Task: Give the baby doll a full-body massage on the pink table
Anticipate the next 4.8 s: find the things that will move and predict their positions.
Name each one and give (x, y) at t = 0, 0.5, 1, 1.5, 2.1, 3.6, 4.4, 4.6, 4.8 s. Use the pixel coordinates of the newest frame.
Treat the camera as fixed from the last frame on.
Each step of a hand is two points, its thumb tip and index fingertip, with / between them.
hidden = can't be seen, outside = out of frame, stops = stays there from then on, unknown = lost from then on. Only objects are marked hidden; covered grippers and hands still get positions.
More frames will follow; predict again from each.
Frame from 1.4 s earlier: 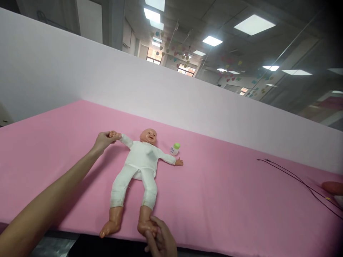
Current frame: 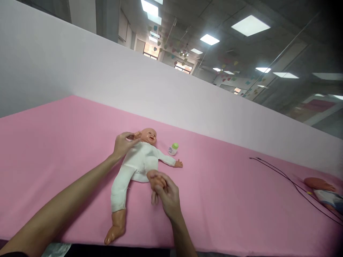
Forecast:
left hand: (140, 139)/(137, 139) (132, 134)/(128, 138) (144, 142)/(138, 144) (130, 136)/(122, 136) (145, 144)/(139, 145) (137, 137)/(127, 139) (133, 133)/(123, 135) (145, 144)/(137, 145) (142, 144)/(134, 144)
right hand: (154, 182)/(150, 177) (149, 200)/(148, 194) (151, 170)/(149, 166) (158, 221)/(153, 212) (151, 159)/(151, 153) (164, 197)/(160, 185) (159, 216)/(156, 201) (154, 177)/(153, 170) (155, 168)/(154, 163)

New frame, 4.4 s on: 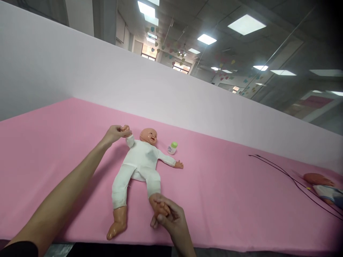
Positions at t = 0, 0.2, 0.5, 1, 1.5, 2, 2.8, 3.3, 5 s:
baby doll in white outfit: (140, 163) (141, 163) (140, 163) (140, 163) (141, 164) (140, 164) (139, 163) (141, 165) (122, 204)
left hand: (132, 133)/(122, 135) (144, 144)/(136, 144) (141, 144)/(133, 144) (115, 135)/(112, 136) (111, 138)/(107, 142) (135, 132)/(132, 131) (146, 135)/(143, 140) (150, 139)/(138, 132) unknown
right hand: (158, 212)/(156, 198) (153, 175)/(152, 168) (154, 166)/(153, 162) outside/(143, 229) unknown

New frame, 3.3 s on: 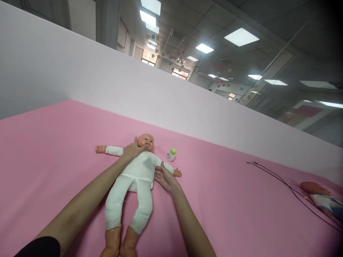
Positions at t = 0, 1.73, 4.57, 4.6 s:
baby doll in white outfit: (138, 173) (116, 226) (134, 193) (134, 193)
right hand: (161, 160)/(153, 167) (140, 188)/(132, 179) unknown

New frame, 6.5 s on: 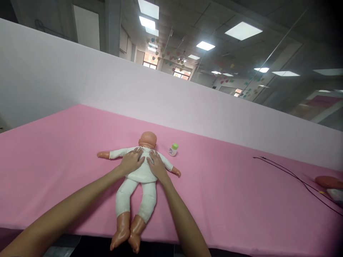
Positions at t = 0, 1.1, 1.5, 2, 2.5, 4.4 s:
left hand: (143, 157)/(144, 151) (173, 137)/(177, 143) (155, 136)/(166, 140) (146, 143)/(158, 143) (141, 150)/(138, 151) (136, 171)/(138, 175)
right hand: (147, 158)/(149, 151) (172, 146)/(172, 141) (157, 140)/(158, 133) (139, 151)/(145, 137) (151, 151)/(149, 148) (147, 170)/(144, 169)

